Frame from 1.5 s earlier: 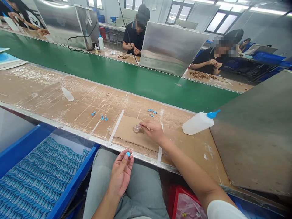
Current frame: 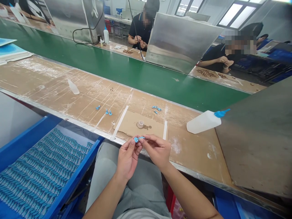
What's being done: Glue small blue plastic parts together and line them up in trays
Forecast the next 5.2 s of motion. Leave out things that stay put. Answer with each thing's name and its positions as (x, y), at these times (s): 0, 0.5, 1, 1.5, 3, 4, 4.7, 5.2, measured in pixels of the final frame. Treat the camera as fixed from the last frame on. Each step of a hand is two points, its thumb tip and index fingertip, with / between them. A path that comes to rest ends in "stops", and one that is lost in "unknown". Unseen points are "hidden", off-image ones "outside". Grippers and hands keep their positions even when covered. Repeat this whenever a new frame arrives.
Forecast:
round blue plastic base: (136, 140) (135, 141) (135, 143) (136, 152) (120, 171) (111, 155) (110, 159) (110, 140)
small elongated blue plastic part: (141, 138) (140, 139) (139, 141) (141, 148) (128, 162) (119, 152) (118, 154) (117, 136)
left hand: (134, 141)/(136, 137) (133, 141)/(136, 138) (134, 144)/(136, 140) (136, 152)/(135, 149) (120, 168)/(123, 168) (113, 165)/(113, 153) (112, 168)/(112, 162) unknown
right hand: (142, 141)/(143, 137) (141, 143)/(141, 138) (140, 145)/(141, 142) (139, 152)/(142, 143) (122, 169)/(125, 157) (113, 157)/(117, 148) (112, 160)/(116, 149) (112, 138)/(117, 133)

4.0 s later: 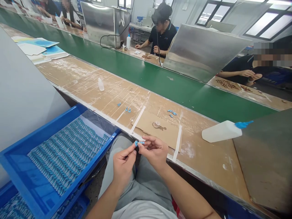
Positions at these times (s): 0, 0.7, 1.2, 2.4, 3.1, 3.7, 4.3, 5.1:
round blue plastic base: (136, 144) (135, 146) (135, 131) (132, 112) stops
small elongated blue plastic part: (141, 142) (141, 144) (139, 129) (131, 110) stops
round blue plastic base: hidden hidden hidden (120, 148) (139, 147) (139, 146) stops
small elongated blue plastic part: (171, 116) (171, 116) (171, 116) (171, 116) (171, 116) (171, 115) (165, 120) (160, 121)
left hand: (137, 152)/(136, 143) (136, 153)/(136, 149) unknown
right hand: (138, 144)/(142, 138) (137, 147)/(141, 139) (137, 130)/(140, 127) (124, 152)/(120, 145) (147, 145)/(148, 142) (171, 115)/(171, 115) (166, 123)/(164, 122) (163, 122)/(161, 121)

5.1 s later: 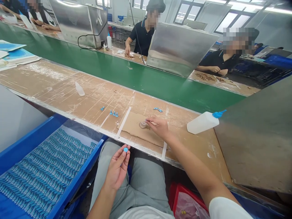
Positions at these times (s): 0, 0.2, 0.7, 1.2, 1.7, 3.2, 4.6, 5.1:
round blue plastic base: (125, 150) (125, 148) (132, 141) (133, 145) (132, 146) (129, 159) (131, 157) (130, 155)
small elongated blue plastic part: (145, 122) (145, 123) (144, 132) (138, 144) (136, 145) (133, 152) (136, 150) (135, 148)
left hand: (126, 153)/(125, 146) (124, 151)/(123, 145) (130, 141)/(132, 138) (132, 146)/(134, 141) (132, 148)/(132, 142) (131, 160)/(126, 157) (130, 157)/(130, 156) (129, 153)/(131, 156)
right hand: (148, 122)/(146, 121) (147, 123)/(145, 122) (146, 134)/(147, 129) (140, 147)/(141, 141) (138, 149)/(138, 144) (130, 157)/(130, 145) (133, 155)/(132, 149) (131, 153)/(132, 146)

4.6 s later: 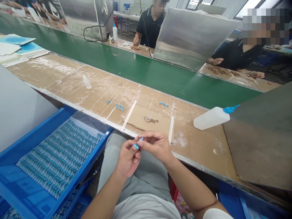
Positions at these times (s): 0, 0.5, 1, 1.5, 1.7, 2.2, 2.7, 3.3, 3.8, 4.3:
round blue plastic base: (136, 147) (135, 145) (132, 133) (125, 111) stops
small elongated blue plastic part: (141, 140) (140, 138) (136, 128) (125, 109) stops
round blue plastic base: hidden hidden (126, 148) (114, 146) (114, 146) (115, 144) (135, 146) (133, 141) stops
left hand: (136, 146)/(135, 146) (135, 143)/(136, 145) (126, 136)/(129, 136) (111, 135)/(114, 133) (109, 135)/(113, 132) (108, 134)/(115, 129) (130, 143)/(135, 138) (132, 143)/(132, 138) (132, 141)/(133, 137) (133, 141)/(134, 137)
right hand: (139, 144)/(138, 138) (137, 143)/(138, 136) (134, 129)/(135, 124) (125, 111)/(126, 108) (124, 111)/(126, 108) (116, 147)/(116, 141) (134, 147)/(137, 143) (167, 110)/(167, 109) (169, 105)/(166, 104) (170, 108)/(169, 107)

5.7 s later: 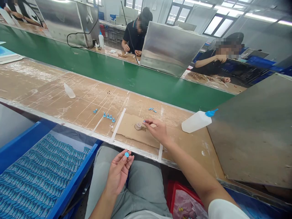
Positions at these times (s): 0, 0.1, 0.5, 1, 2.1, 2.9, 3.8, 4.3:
round blue plastic base: (127, 155) (128, 155) (128, 155) (128, 144) (133, 149) (133, 154) (139, 173) (140, 173)
small elongated blue plastic part: (145, 122) (143, 122) (140, 124) (145, 121) (139, 147) (139, 151) (140, 162) (141, 162)
left hand: (126, 156)/(126, 150) (126, 157)/(127, 151) (127, 157)/(127, 151) (126, 146)/(127, 141) (134, 152)/(132, 145) (135, 159)/(132, 152) (139, 173)/(133, 171) (137, 173)/(135, 171)
right hand: (146, 123)/(145, 121) (144, 123)/(142, 122) (142, 124)/(140, 123) (145, 123)/(146, 119) (139, 152)/(140, 146) (137, 155)/(139, 151) (139, 168)/(138, 161) (140, 170)/(140, 159)

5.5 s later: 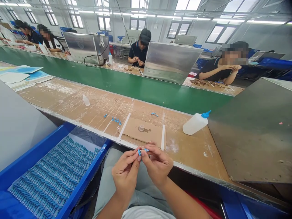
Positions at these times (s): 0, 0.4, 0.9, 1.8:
round blue plastic base: (140, 153) (136, 150) (139, 149) (129, 143)
small elongated blue plastic part: (146, 150) (142, 150) (145, 149) (134, 141)
left hand: (140, 160)/(141, 154) (136, 157)/(137, 151) (139, 158)/(139, 149) (127, 152)/(128, 144)
right hand: (143, 152)/(146, 149) (140, 151)/(143, 149) (142, 149)/(145, 146) (131, 143)/(134, 139)

